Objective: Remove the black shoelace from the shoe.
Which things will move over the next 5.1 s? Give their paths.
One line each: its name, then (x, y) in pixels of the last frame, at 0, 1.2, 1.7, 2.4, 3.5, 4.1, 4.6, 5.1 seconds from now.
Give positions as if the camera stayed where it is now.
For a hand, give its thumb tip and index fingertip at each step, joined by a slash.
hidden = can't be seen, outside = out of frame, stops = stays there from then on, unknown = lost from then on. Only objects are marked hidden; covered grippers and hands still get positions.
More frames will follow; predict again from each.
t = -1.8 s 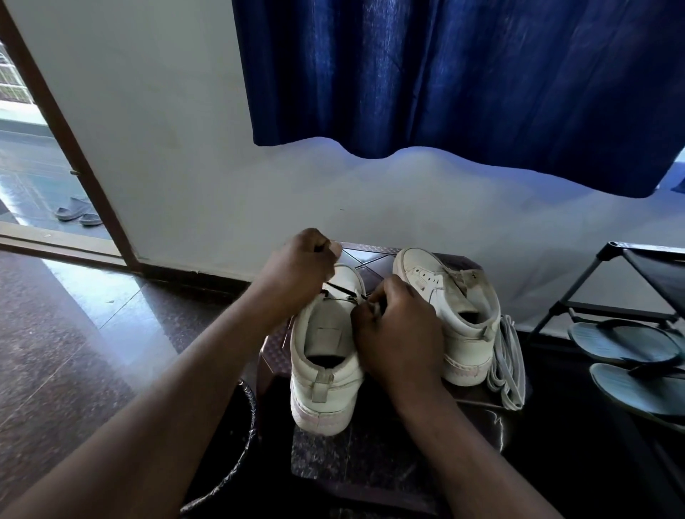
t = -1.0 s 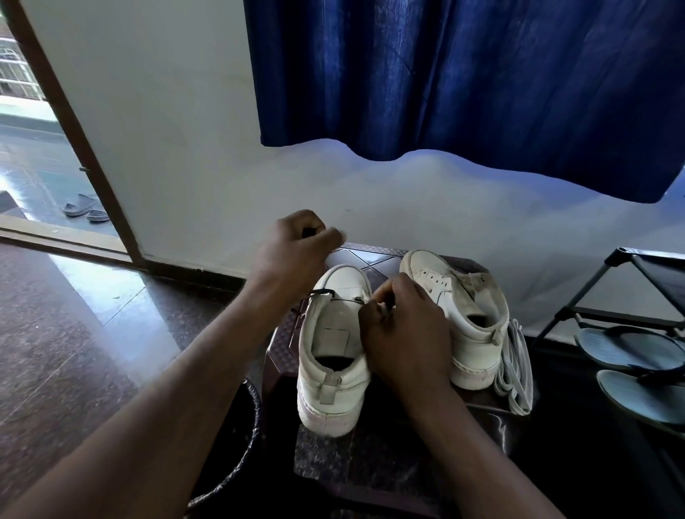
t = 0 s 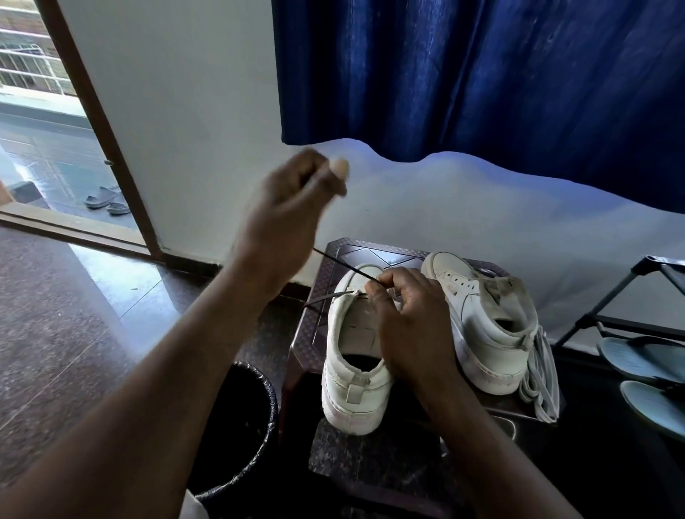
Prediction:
white sneaker: (356, 355) (359, 355) (354, 365) (353, 366) (365, 326) (365, 327) (360, 335) (365, 327)
black shoelace: (340, 263) (382, 261) (328, 262) (338, 237) (367, 252) (332, 202) (365, 231) (311, 237)
left hand: (339, 162)/(337, 192) (376, 262)/(365, 275) (303, 181)/(312, 188) (317, 183)/(331, 202) (363, 251)/(357, 257) (354, 192)/(336, 198) (349, 219)/(357, 228) (303, 163)/(318, 185)
right hand: (372, 281)/(372, 288) (413, 266)/(401, 276) (381, 285)/(365, 290) (369, 286)/(369, 286) (380, 254)/(378, 249) (390, 243)/(389, 242) (375, 262)/(375, 258) (381, 247)/(374, 246)

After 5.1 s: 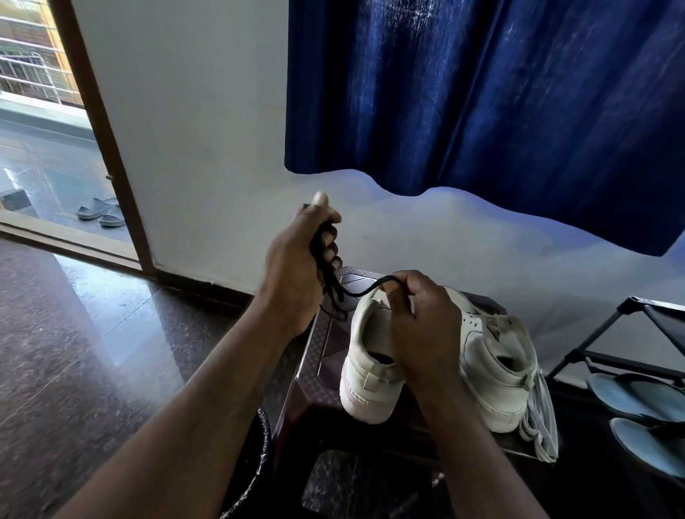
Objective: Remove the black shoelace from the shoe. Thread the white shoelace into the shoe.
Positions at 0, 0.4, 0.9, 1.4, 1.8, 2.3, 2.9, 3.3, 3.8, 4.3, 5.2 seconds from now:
white sneaker: (374, 362) (358, 360) (358, 360) (358, 360) (358, 360) (358, 360) (358, 360) (358, 360) (395, 364) (411, 348) (370, 323)
white sneaker: (495, 364) (495, 364) (495, 364) (495, 364) (495, 364) (495, 364) (495, 364) (495, 364) (465, 343) (465, 339) (458, 362)
black shoelace: (327, 273) (328, 278) (281, 293) (209, 317) (197, 363) (191, 372) (228, 328) hidden hidden hidden hidden
left hand: (324, 204)/(337, 224) (312, 214)/(320, 239) (268, 248)/(284, 264) (212, 302)/(220, 320) (196, 346)/(186, 353) (187, 358)/(184, 356) (205, 320)/(219, 323) (301, 281)/(306, 276) (403, 380)/(394, 357) (414, 362)/(408, 358) (525, 364)/(483, 349)
right hand: (391, 283)/(384, 281) (341, 313)/(333, 316) (296, 288)/(283, 286) (212, 302)/(215, 308) (198, 354)/(197, 346) (191, 371)/(191, 363) (221, 333)/(229, 333) (303, 301)/(309, 288) (469, 347)/(482, 333) (458, 364)/(455, 341) (560, 386)/(550, 401)

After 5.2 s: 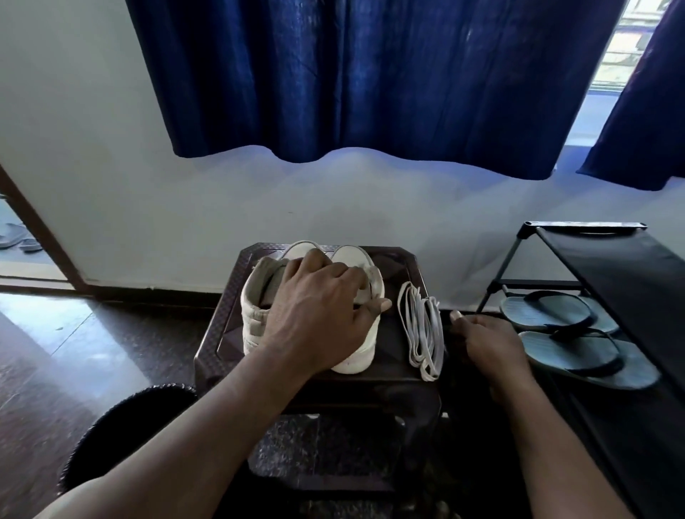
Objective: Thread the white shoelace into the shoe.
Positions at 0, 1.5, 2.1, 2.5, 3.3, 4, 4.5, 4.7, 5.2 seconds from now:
white sneaker: (359, 310) (350, 336) (349, 354) (352, 358) (356, 355) (364, 353) (370, 346) stops
white shoelace: (432, 334) (397, 264) (391, 290) (382, 292) (383, 290) (366, 272) (384, 262) (384, 266) (353, 284)
left hand: (384, 297)/(357, 292) (358, 270)/(358, 271) (368, 282)/(374, 283) (362, 286)/(371, 292) (364, 288)/(370, 288) (362, 266)/(363, 269) (346, 301)/(346, 289) (345, 293)/(339, 298) (333, 283)/(341, 289)
right hand: (449, 313)/(443, 328) (400, 272)/(401, 266) (394, 296)/(387, 296) (386, 296)/(385, 297) (387, 296)/(384, 291) (373, 282)/(370, 278) (395, 238)/(393, 235) (405, 223)/(404, 218) (358, 289)/(356, 283)

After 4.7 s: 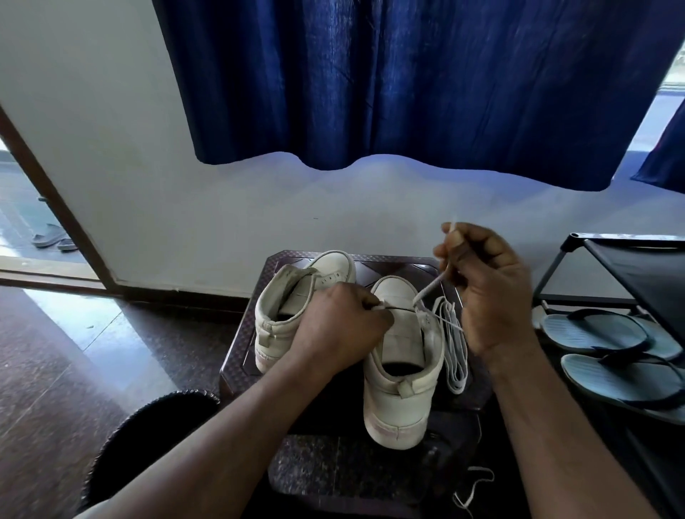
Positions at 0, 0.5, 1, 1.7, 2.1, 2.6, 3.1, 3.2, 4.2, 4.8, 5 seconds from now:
white shoelace: (431, 286) (391, 302) (383, 303) (381, 302) (383, 301) (379, 302) (364, 276) (358, 272) (368, 301) (368, 266) (373, 285)
left hand: (381, 310)/(374, 315) (368, 298)/(376, 305) (373, 302)/(376, 309) (371, 297)/(382, 306) (380, 291)/(379, 304) (367, 310)/(375, 304) (323, 238)/(338, 231) (308, 223)/(322, 215) (353, 253)/(363, 253) (347, 229)/(357, 238) (377, 281)/(367, 278)
right hand: (452, 238)/(450, 232) (393, 305)/(392, 299) (385, 300)/(396, 294) (388, 301)/(391, 294) (387, 303)/(391, 306) (384, 302)/(389, 304) (396, 290)/(386, 303) (393, 289)/(387, 304) (403, 321)/(392, 304) (410, 321)/(399, 298) (409, 320)/(398, 298)

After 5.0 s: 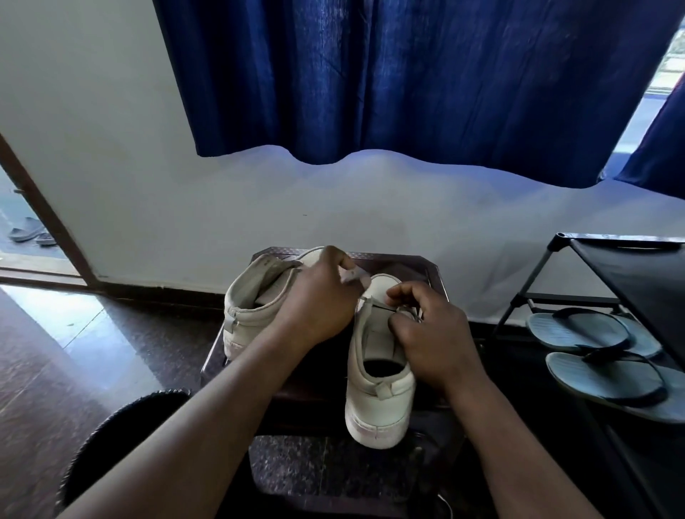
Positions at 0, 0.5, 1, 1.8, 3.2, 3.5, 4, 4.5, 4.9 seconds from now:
white shoelace: (360, 282) (350, 262) (365, 298) (365, 298) (415, 315) (438, 296) (474, 274) (446, 302) (404, 305)
left hand: (363, 279)/(354, 276) (333, 219)/(334, 236) (359, 290)/(357, 298) (360, 288)/(356, 297) (359, 271)/(367, 270) (360, 274)/(368, 276) (359, 252)/(359, 252) (341, 240)/(347, 235) (389, 302)/(381, 301)
right hand: (395, 319)/(385, 296) (395, 318)/(386, 297) (395, 319)/(385, 298) (395, 318)/(384, 299) (421, 329)/(429, 331) (461, 279)/(458, 303) (551, 243)/(539, 244) (503, 249)/(489, 245) (420, 303)/(421, 313)

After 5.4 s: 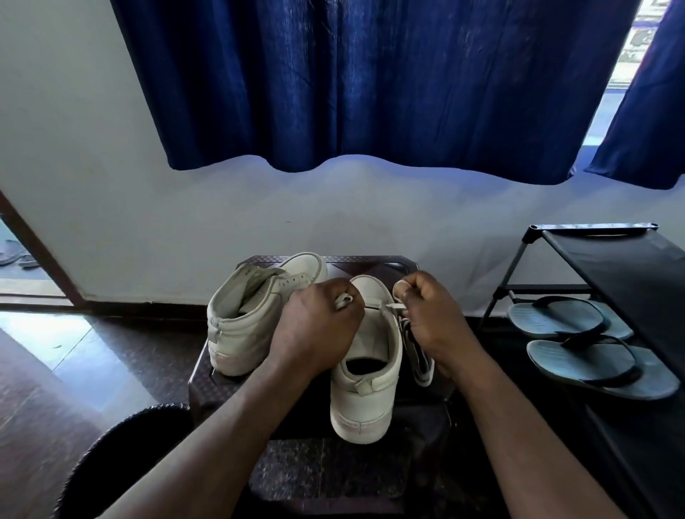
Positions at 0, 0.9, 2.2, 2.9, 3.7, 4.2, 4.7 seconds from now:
white shoelace: (392, 306) (395, 300) (417, 285) (468, 26) hidden hidden hidden
left hand: (354, 304)/(363, 305) (347, 300)/(355, 292) (339, 260)/(322, 271) outside unknown
right hand: (397, 285)/(396, 294) (406, 273)/(403, 286) (481, 233)/(470, 242) outside unknown

